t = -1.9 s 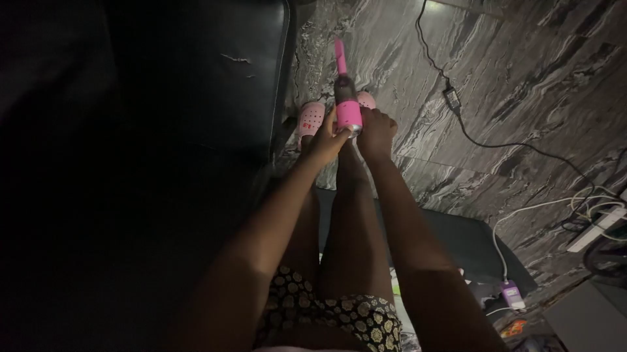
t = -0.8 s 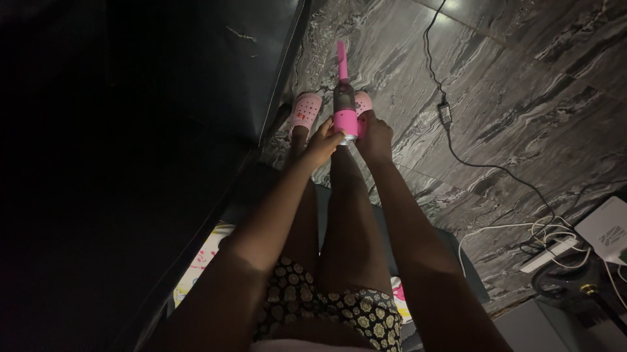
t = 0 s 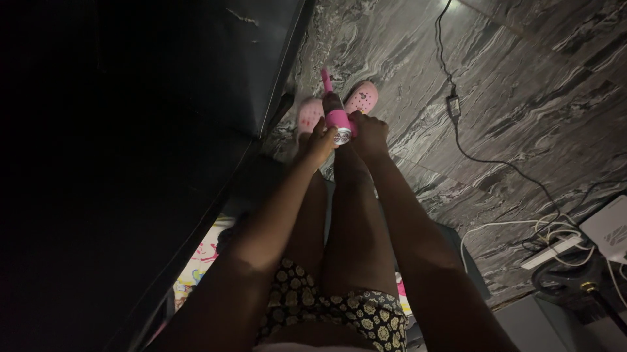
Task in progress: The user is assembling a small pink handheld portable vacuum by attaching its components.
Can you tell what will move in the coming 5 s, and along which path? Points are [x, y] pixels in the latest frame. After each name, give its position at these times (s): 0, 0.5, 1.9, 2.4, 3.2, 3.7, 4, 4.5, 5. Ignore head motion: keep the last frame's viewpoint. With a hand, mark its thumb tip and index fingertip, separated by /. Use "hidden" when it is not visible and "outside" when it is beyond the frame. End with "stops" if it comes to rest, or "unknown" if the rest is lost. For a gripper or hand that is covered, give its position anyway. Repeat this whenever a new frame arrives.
pink handheld vacuum: [334, 110] [327, 122] [349, 106] [349, 102] [372, 98] [386, 94] [395, 96] [388, 83] [376, 90]
left hand: [335, 127]/[326, 118] [329, 134]/[319, 127] [340, 130]/[335, 111] [341, 129]/[335, 108] [365, 124]/[362, 103] [378, 123]/[374, 103] [385, 121]/[381, 107] [380, 109]/[377, 95] [372, 118]/[367, 105]
right hand: [348, 129]/[350, 119] [347, 143]/[348, 127] [357, 130]/[366, 117] [361, 133]/[365, 118] [373, 140]/[383, 122] [387, 138]/[398, 117] [386, 134]/[401, 120] [379, 124]/[393, 109] [383, 129]/[389, 113]

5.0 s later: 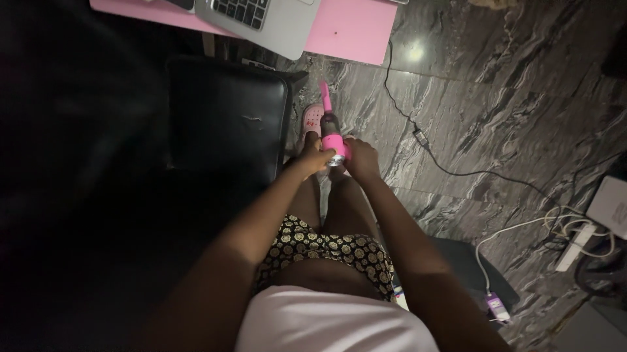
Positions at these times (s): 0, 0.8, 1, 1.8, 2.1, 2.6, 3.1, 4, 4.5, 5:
pink handheld vacuum: [331, 131] [311, 140] [308, 145] [308, 157] [310, 160] [315, 159] [316, 158] [337, 149] [345, 130] [344, 116]
left hand: [335, 151]/[331, 144] [320, 159]/[315, 151] [319, 163]/[314, 155] [317, 173]/[314, 166] [318, 178]/[317, 173] [322, 178]/[317, 170] [323, 175]/[323, 172] [336, 169]/[336, 168] [343, 151]/[344, 151] [343, 137]/[343, 138]
right hand: [343, 156]/[344, 143] [329, 157]/[326, 146] [327, 161]/[322, 150] [327, 175]/[324, 162] [325, 179]/[323, 167] [323, 185]/[324, 167] [330, 185]/[328, 166] [345, 177]/[348, 160] [352, 158]/[356, 140] [351, 140]/[356, 124]

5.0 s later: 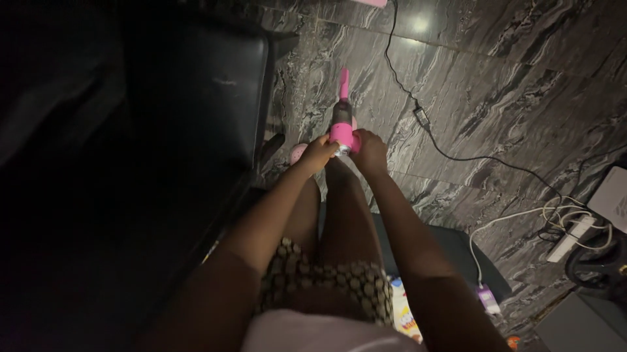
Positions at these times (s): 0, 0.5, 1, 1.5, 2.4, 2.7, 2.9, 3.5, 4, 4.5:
pink handheld vacuum: [342, 120] [337, 108] [336, 106] [330, 116] [337, 121] [344, 120] [347, 124] [351, 124] [345, 115] [330, 104]
left hand: [340, 143]/[340, 143] [333, 131]/[334, 131] [331, 131]/[333, 125] [327, 139]/[326, 136] [332, 142]/[331, 138] [338, 141]/[332, 133] [340, 143]/[338, 135] [343, 142]/[335, 133] [338, 135]/[332, 125] [327, 124]/[321, 118]
right hand: [348, 150]/[354, 133] [341, 134]/[348, 122] [342, 132]/[345, 124] [341, 139]/[342, 130] [337, 149]/[348, 130] [348, 145]/[354, 133] [350, 149]/[355, 136] [352, 149]/[359, 138] [349, 141]/[355, 127] [337, 131]/[342, 114]

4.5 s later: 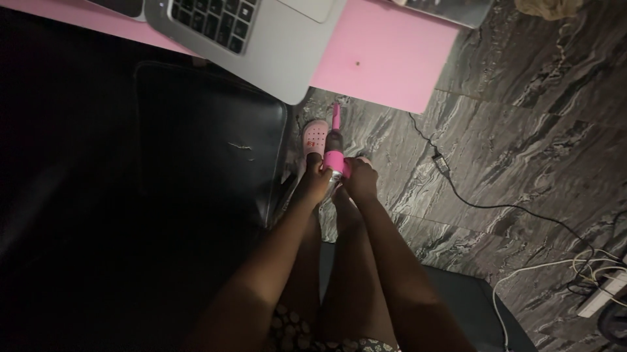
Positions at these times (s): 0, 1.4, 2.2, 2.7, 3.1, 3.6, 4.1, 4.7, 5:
pink handheld vacuum: [334, 149] [340, 158] [317, 188] [337, 191] [323, 186] [321, 190] [328, 181] [326, 174] [321, 175]
left hand: [331, 168]/[325, 161] [335, 178]/[336, 174] [318, 207]/[315, 199] [332, 209]/[325, 203] [320, 202]/[317, 204] [322, 207]/[320, 205] [327, 202]/[327, 194] [326, 196]/[327, 186] [322, 196]/[322, 190]
right hand: [341, 177]/[346, 159] [345, 181]/[350, 174] [334, 208]/[338, 205] [343, 216]/[346, 205] [335, 206]/[335, 196] [334, 212]/[335, 201] [330, 206]/[338, 193] [335, 198]/[338, 185] [331, 198]/[332, 187]

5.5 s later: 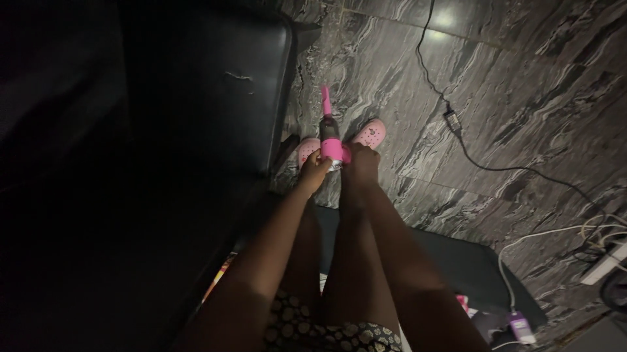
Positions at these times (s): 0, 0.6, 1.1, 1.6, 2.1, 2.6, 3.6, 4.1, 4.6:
pink handheld vacuum: [330, 135] [333, 137] [346, 131] [343, 135] [342, 133] [339, 133] [347, 122] [333, 120] [318, 132]
left hand: [331, 159]/[330, 151] [330, 157]/[331, 149] [339, 153]/[334, 139] [338, 155]/[336, 145] [336, 155]/[328, 142] [333, 157]/[331, 147] [340, 144]/[339, 138] [329, 143]/[327, 134] [322, 145]/[321, 144]
right hand: [342, 157]/[343, 151] [344, 162]/[344, 148] [349, 161]/[356, 145] [349, 163]/[353, 149] [350, 161]/[354, 145] [348, 157]/[351, 144] [349, 149]/[356, 137] [341, 146]/[344, 131] [330, 151]/[329, 146]

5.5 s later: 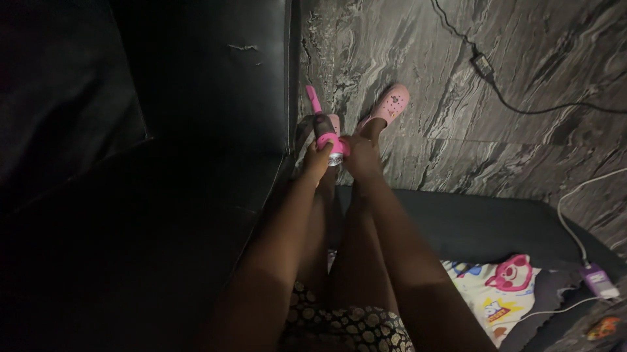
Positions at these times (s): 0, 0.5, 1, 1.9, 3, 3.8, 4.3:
pink handheld vacuum: [324, 131] [334, 126] [334, 120] [339, 118] [322, 127] [323, 138] [334, 135]
left hand: [332, 142]/[328, 139] [335, 142]/[335, 139] [336, 140]/[336, 134] [340, 132]/[339, 131] [327, 146]/[313, 132] [326, 152]/[314, 145] [336, 151]/[327, 140]
right hand: [342, 153]/[340, 140] [341, 156]/[345, 137] [344, 152]/[346, 135] [343, 152]/[352, 133] [340, 157]/[345, 138] [343, 161]/[340, 143] [346, 167]/[348, 147]

